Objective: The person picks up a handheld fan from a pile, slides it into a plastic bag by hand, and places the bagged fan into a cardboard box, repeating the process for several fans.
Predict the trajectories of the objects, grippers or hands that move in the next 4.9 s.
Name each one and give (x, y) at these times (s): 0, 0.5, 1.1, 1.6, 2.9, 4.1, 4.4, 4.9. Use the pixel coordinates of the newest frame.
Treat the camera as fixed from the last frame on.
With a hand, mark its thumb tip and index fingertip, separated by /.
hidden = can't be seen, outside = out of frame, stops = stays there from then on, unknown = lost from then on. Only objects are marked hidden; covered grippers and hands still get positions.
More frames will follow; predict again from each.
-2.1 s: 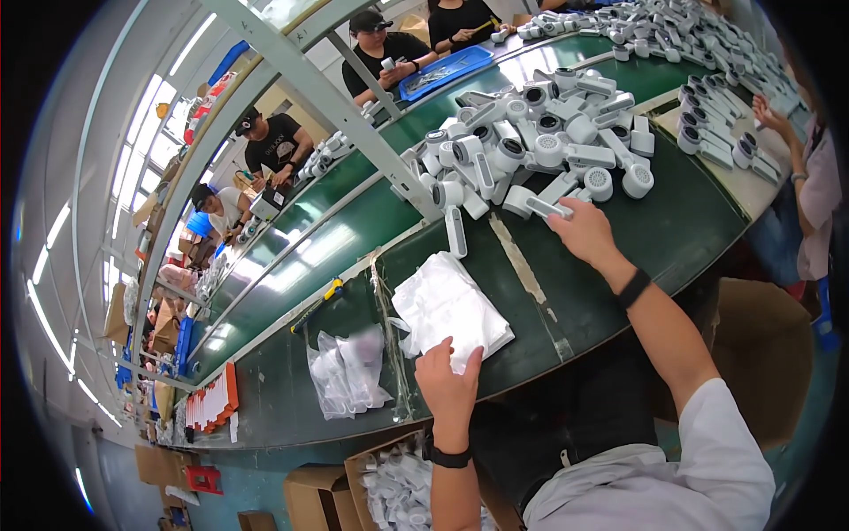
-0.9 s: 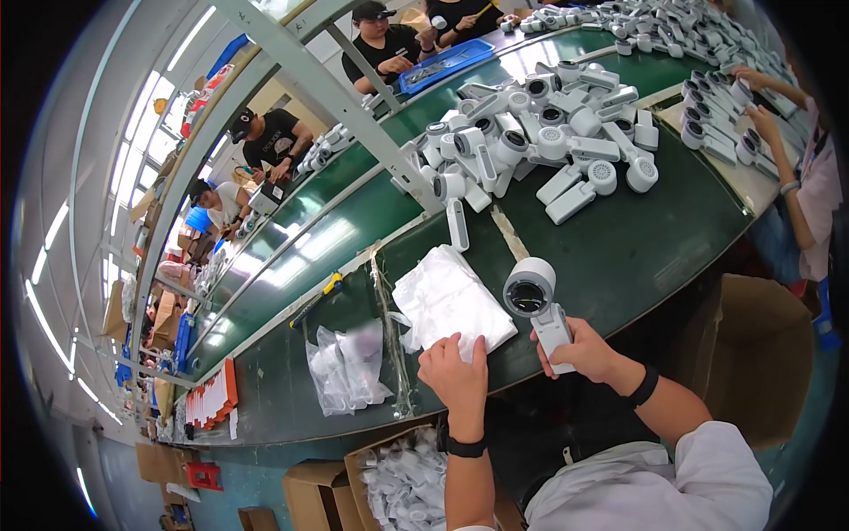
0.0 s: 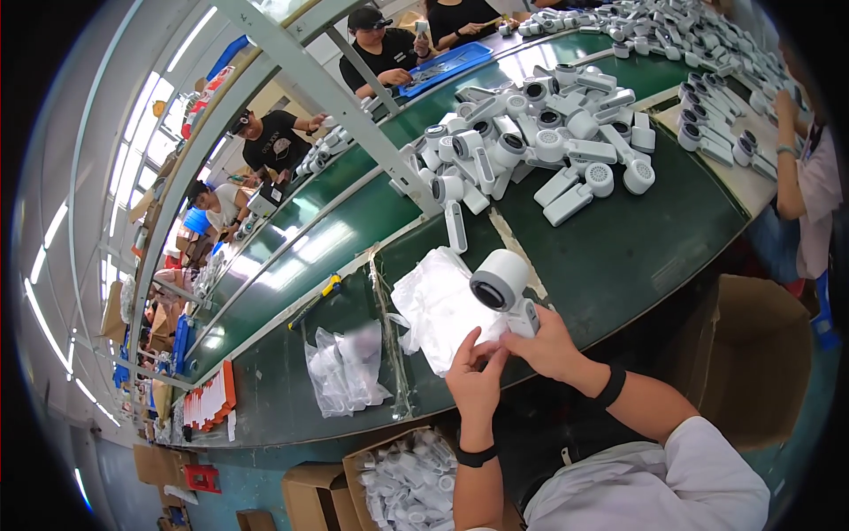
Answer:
white handheld fan: (509, 295) (511, 296) (515, 295) (551, 365) (506, 334) (312, 394) stops
clear plastic bag: (458, 325) (468, 330) (476, 334) (494, 332) (504, 331) (312, 393) stops
left hand: (500, 347)/(475, 328) (457, 345)/(455, 345) (468, 349)/(465, 346) (486, 341)/(484, 338) (515, 371)/(502, 348) (334, 414)/(324, 416) (327, 414)/(314, 420) (460, 359)/(449, 350)
right hand: (501, 340)/(505, 323) (519, 328)/(523, 309) (526, 322)/(531, 299) (576, 384)/(559, 341) (518, 354)/(517, 329) (522, 364)/(523, 360) (519, 365)/(519, 361) (557, 214)/(570, 188)

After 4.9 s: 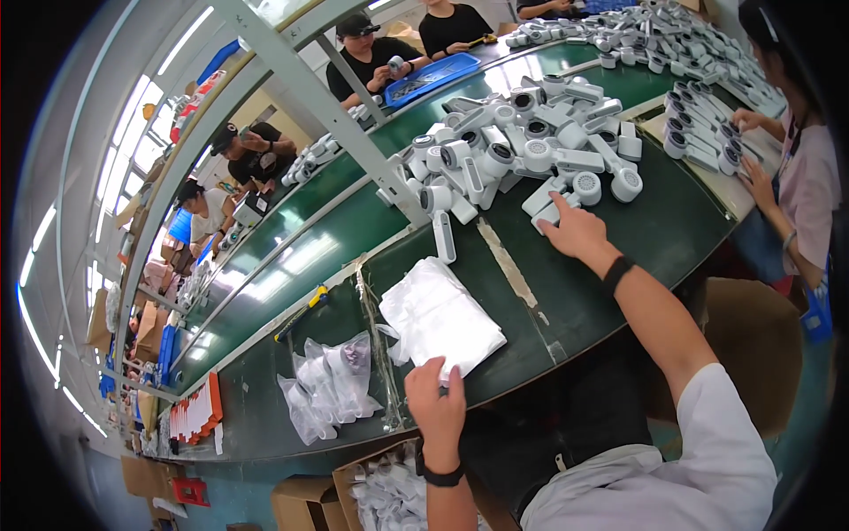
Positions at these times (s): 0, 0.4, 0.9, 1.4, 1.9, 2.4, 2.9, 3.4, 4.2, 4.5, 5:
white handheld fan: (573, 198) (574, 209) (568, 254) (496, 306) (520, 301) (511, 375) (498, 339) (508, 321) (321, 425) (284, 442) (286, 414)
clear plastic bag: hidden hidden (439, 321) (441, 326) (464, 334) (469, 341) (482, 337) (510, 329) (332, 425) (286, 441) (288, 411)
left hand: (450, 371)/(439, 362) (468, 362)/(457, 357) (447, 353)/(442, 346) (466, 349)/(459, 341) (453, 349)/(452, 338) (468, 347)/(471, 340) (498, 358)/(483, 341) (520, 388)/(513, 372) (351, 453)/(342, 445) (300, 453)/(294, 456) (314, 407)/(293, 412)
right hand: (542, 224)/(555, 198) (546, 232)/(561, 216) (583, 286)/(569, 253) (484, 356)/(490, 334) (514, 338)/(518, 314) (536, 381)/(509, 324) (509, 362)/(506, 325) (512, 334)/(515, 303) (503, 384)/(502, 376) (508, 364)/(508, 359) (512, 362)/(513, 359)

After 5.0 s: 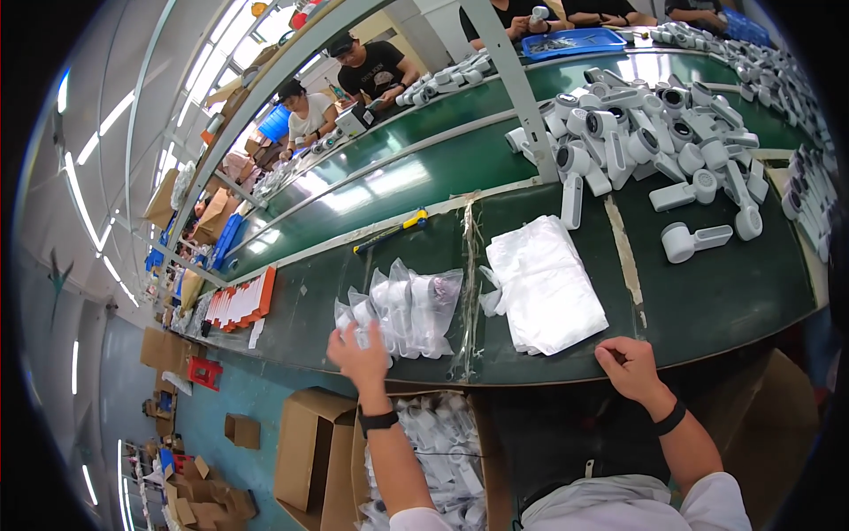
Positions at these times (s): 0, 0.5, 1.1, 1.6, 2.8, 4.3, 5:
bunch of bagged fans: (403, 312) (396, 313) (395, 312) (394, 314) (370, 445) hidden hidden
white handheld fan: (694, 240) (694, 240) (694, 240) (694, 240) (694, 240) (694, 240) (675, 248)
left hand: (378, 328)/(353, 327) (428, 325)/(391, 322) (420, 330)/(391, 319) (416, 328)/(390, 322) (398, 454)/(376, 458) (465, 341)/(467, 342) (567, 328)/(557, 316)
right hand: (600, 351)/(601, 348) (600, 352)/(601, 350) (599, 354)/(601, 354) (600, 354)/(602, 353) (603, 355)/(605, 355) (627, 334)/(630, 316) (687, 279)/(692, 261)

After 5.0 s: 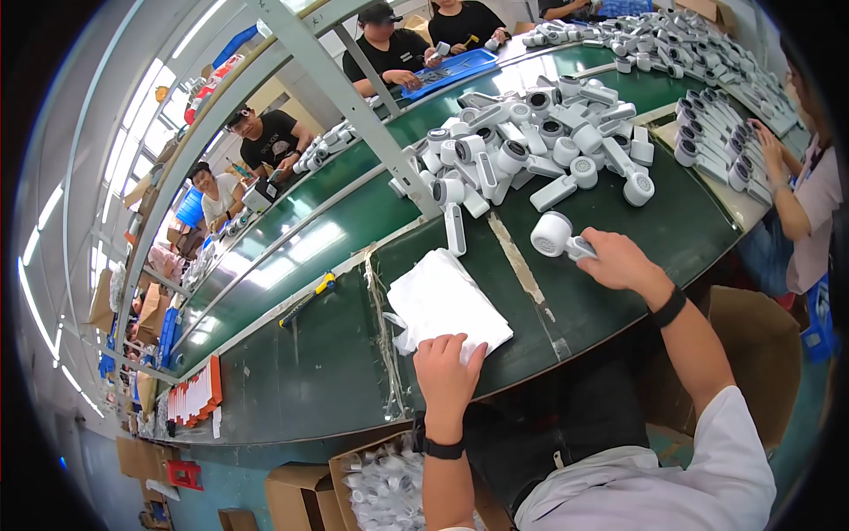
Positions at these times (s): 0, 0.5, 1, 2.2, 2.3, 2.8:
white handheld fan: (565, 240) (541, 305) (535, 310) (536, 290) (534, 290) (583, 389)
clear plastic bag: hidden hidden (447, 314) (484, 336) (488, 333) (538, 323)
left hand: (477, 347)/(463, 340) (472, 345)/(465, 345) (443, 335)/(441, 325) (468, 351)/(466, 341) (468, 347)/(470, 340) (510, 328)/(515, 326)
right hand: (586, 264)/(586, 245) (548, 325)/(545, 314) (542, 332)/(540, 319) (524, 332)/(531, 310) (524, 333)/(532, 309) (605, 405)/(586, 341)

